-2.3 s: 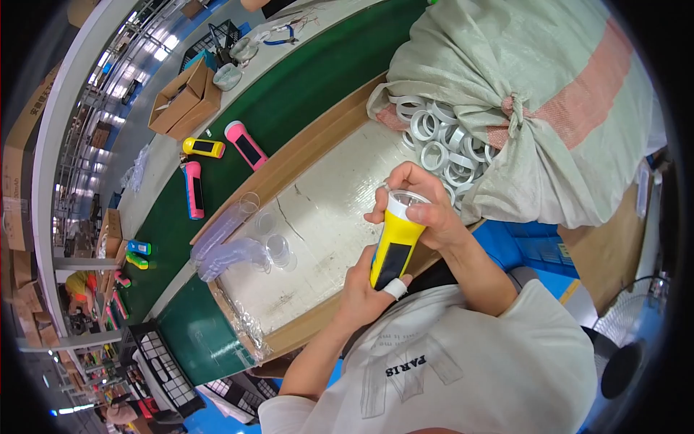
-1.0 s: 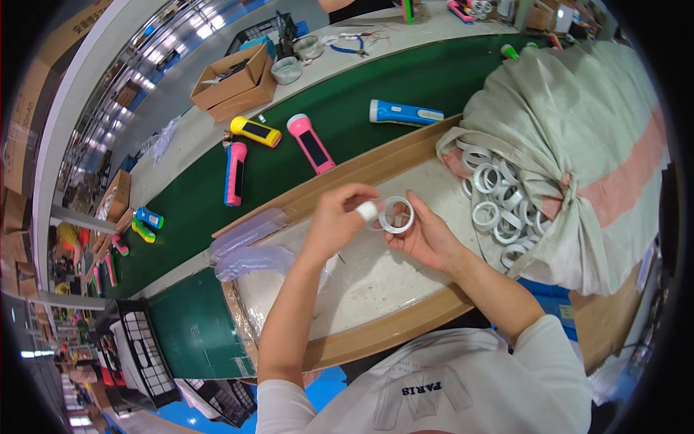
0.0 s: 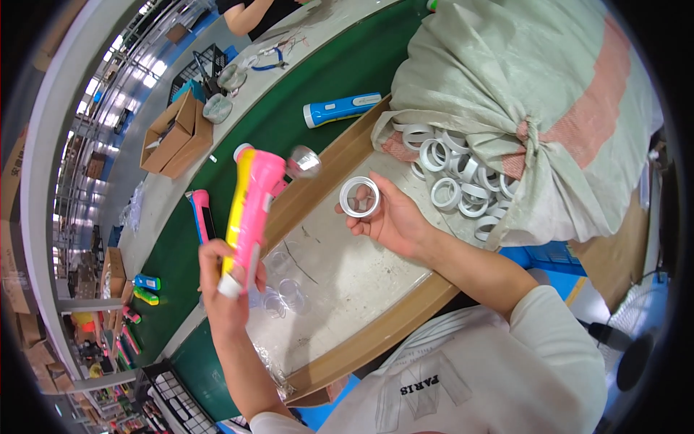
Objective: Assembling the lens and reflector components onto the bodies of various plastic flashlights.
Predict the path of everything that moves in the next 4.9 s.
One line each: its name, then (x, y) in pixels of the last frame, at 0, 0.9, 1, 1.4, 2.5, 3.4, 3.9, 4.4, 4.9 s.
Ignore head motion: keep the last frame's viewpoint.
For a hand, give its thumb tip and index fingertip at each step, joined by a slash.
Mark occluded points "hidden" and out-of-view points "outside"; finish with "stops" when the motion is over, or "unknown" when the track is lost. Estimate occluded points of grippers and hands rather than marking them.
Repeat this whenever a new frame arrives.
yellow and pink flashlight: (249, 217) (344, 307) (350, 263) (369, 338) (367, 281) (381, 291) (322, 229) (274, 138) (274, 138)
white plastic ring: (360, 196) (390, 261) (400, 271) (427, 299) (391, 233) (378, 236) (317, 182) (252, 128) (252, 128)
white plastic ring: hidden hidden hidden hidden hidden hidden hidden (403, 228) (351, 226)
left hand: (240, 264)/(230, 251) (328, 334)/(326, 293) (343, 314)/(345, 278) (365, 367)/(360, 345) (358, 330)/(341, 293) (380, 341)/(389, 305) (342, 260)/(333, 252) (284, 268)/(288, 247) (340, 253)/(329, 235)
right hand: (376, 172)/(358, 195) (406, 290)/(360, 262) (382, 218)/(355, 215) (425, 343)/(391, 323) (393, 233)/(362, 238) (387, 245)/(355, 238) (392, 207)/(403, 179) (409, 228)/(412, 226) (362, 193)/(349, 221)

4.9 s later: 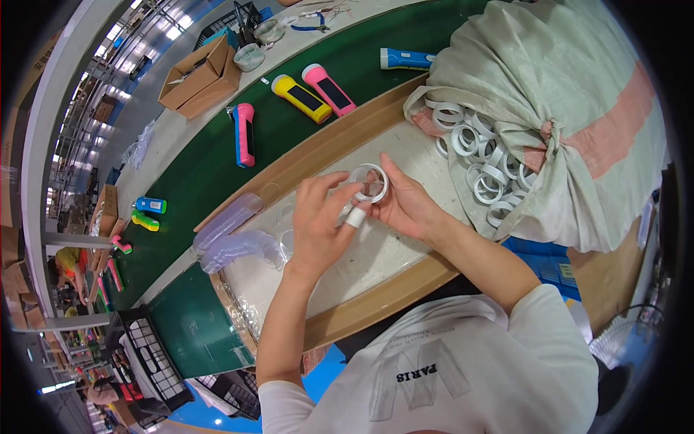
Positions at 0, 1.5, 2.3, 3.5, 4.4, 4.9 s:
pink and blue flashlight: (244, 135) (334, 225) (356, 218) (378, 197) (374, 240) (404, 263)
white plastic ring: (371, 183) (394, 161) (398, 162) hidden (416, 192) (450, 217)
left hand: (357, 206)/(351, 184) (313, 280)/(323, 261) (306, 256)/(322, 239) (339, 247)/(359, 206) (359, 272)/(344, 240) (386, 287)/(378, 259)
right hand: (388, 154)/(370, 178) (420, 140)/(389, 148) (422, 141)/(390, 145) (403, 142)/(390, 149) (404, 190)/(392, 176) (435, 228)/(423, 214)

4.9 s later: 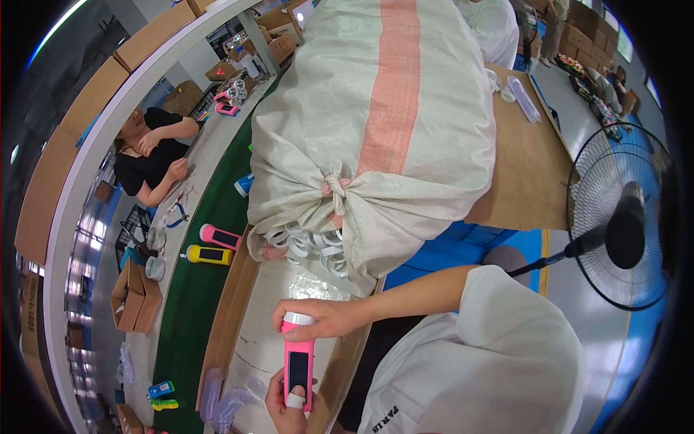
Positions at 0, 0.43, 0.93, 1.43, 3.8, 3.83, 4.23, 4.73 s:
pink and blue flashlight: (298, 363) (294, 363) (282, 356) (284, 363) (300, 360) (296, 363) (285, 398) (275, 342)
white plastic ring: (299, 319) (299, 314) (292, 320) (284, 326) (314, 328) (310, 329) (288, 313) (269, 299)
left hand: (299, 384)/(295, 368) (303, 390)/(301, 366) (304, 383)/(279, 364) (305, 383)/(271, 367) (303, 378)/(279, 368) (300, 379)/(277, 370) (310, 409)/(295, 381) (285, 367)/(259, 357)
right hand: (288, 336)/(283, 330) (300, 329)/(288, 330) (287, 327)/(279, 332) (275, 335)/(254, 319) (280, 324)/(284, 335) (275, 328)/(282, 337) (284, 371)/(279, 370) (236, 311)/(240, 316)

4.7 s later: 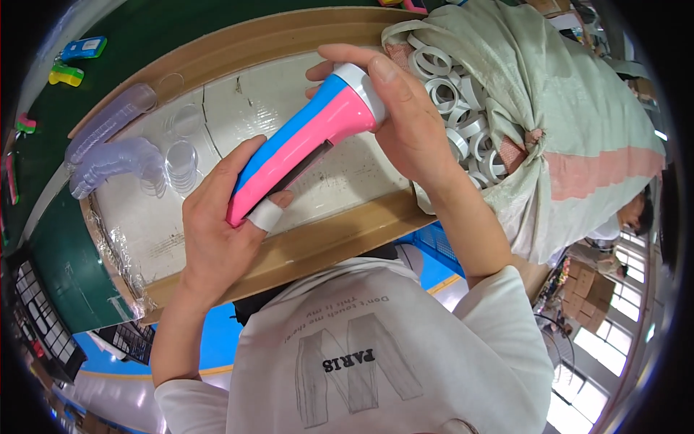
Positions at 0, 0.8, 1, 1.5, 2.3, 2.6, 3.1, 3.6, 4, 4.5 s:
pink and blue flashlight: (304, 143) (363, 233) (356, 220) (333, 187) outside stops
blue and green flashlight: (83, 48) (83, 48) (83, 48) (83, 48) (83, 48) (83, 48) (83, 48) (83, 48) (83, 48) (107, 21)
white plastic ring: (363, 89) (400, 178) (382, 159) (372, 109) outside stops
white plastic ring: hidden hidden hidden hidden hidden (366, 114) (282, 120) (290, 97) (320, 86) (307, 72)
clear plastic lens: hidden hidden hidden hidden hidden hidden hidden (289, 98) (320, 86) (307, 72)
left hand: (287, 195)/(264, 142) (341, 267)/(329, 233) (356, 274)/(343, 235) (318, 207)/(329, 188) (186, 149)/(199, 122) (186, 138)/(193, 112) (183, 134)/(186, 118) (248, 58)/(247, 50) (124, 26)/outside (122, 33)/(123, 28)
right hand: (376, 62)/(320, 61) (429, 242)/(427, 220) (436, 182)/(390, 161) (421, 108)/(388, 96) (416, 115)/(419, 114) (361, 149)/(365, 129) (275, 142)/(271, 104) (282, 132)/(305, 64) (301, 121)/(325, 59) (290, 112)/(316, 53)

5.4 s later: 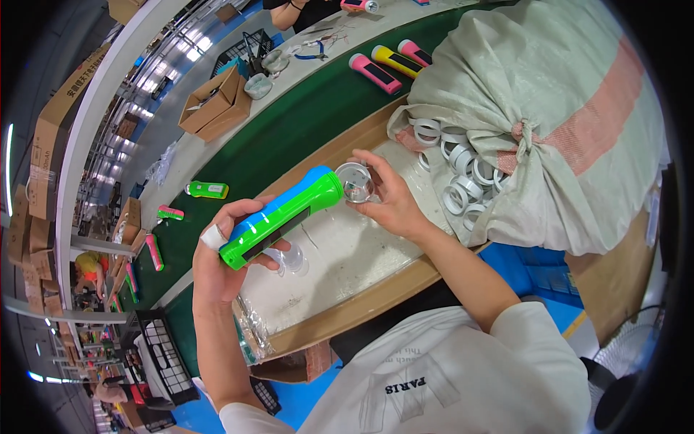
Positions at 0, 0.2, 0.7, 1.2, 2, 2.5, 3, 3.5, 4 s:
blue and green flashlight: (284, 215) (273, 222) (301, 258) (352, 254) (352, 362) (356, 254) (355, 264) (373, 272) (348, 253)
white plastic ring: (355, 182) (349, 187) (356, 224) (386, 222) (382, 218) (379, 216) (362, 221) (386, 235) (346, 203)
left hand: (227, 222)/(260, 204) (250, 250)/(259, 211) (278, 302)/(293, 266) (331, 303)/(347, 278) (346, 400)/(346, 389) (343, 298)/(352, 273) (371, 295)/(355, 269) (386, 310)/(371, 281) (333, 268)/(355, 262)
right hand: (352, 205)/(356, 155) (352, 211)/(351, 172) (356, 256)/(334, 201) (362, 193)/(343, 213) (421, 391)/(391, 357) (360, 194)/(348, 215) (356, 226)/(345, 204) (379, 244)/(386, 234) (373, 199)/(362, 195)

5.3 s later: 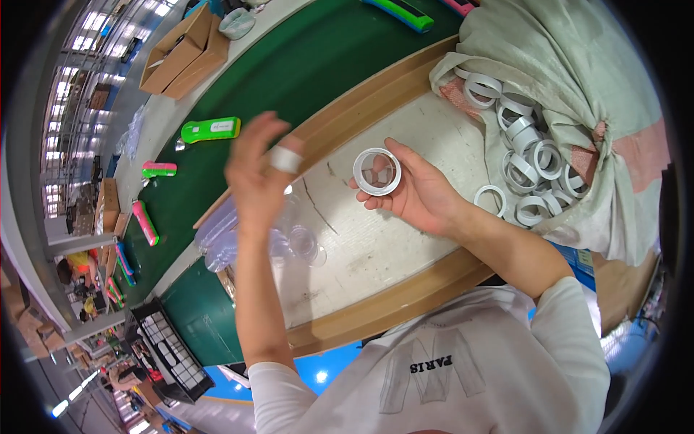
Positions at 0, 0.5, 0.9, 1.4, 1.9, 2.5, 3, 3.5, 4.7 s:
green and yellow flashlight: (210, 130) (222, 111) (327, 234) (349, 248) (385, 320) (398, 240) (428, 289) (435, 321) (444, 359)
white plastic ring: (376, 171) (393, 156) (388, 147) (396, 156) (425, 257) (412, 179) (424, 219) (449, 265) (451, 267)
clear plastic lens: (376, 171) (393, 156) (388, 147) hidden hidden hidden hidden hidden hidden
left hand: (292, 145)/(277, 119) (232, 131)/(228, 123) (297, 303)/(292, 275) (311, 316)/(302, 261) (332, 336)/(342, 279) (367, 274)/(380, 244) (420, 304)/(389, 258) (433, 305)/(411, 281) (420, 369)/(456, 318)
right hand: (392, 137)/(373, 166) (409, 124)/(385, 150) (409, 119)/(372, 133) (401, 134)/(368, 135) (451, 273)/(387, 222) (404, 154)/(381, 170) (440, 217)/(403, 191) (445, 278)/(448, 251) (477, 270)/(454, 254)

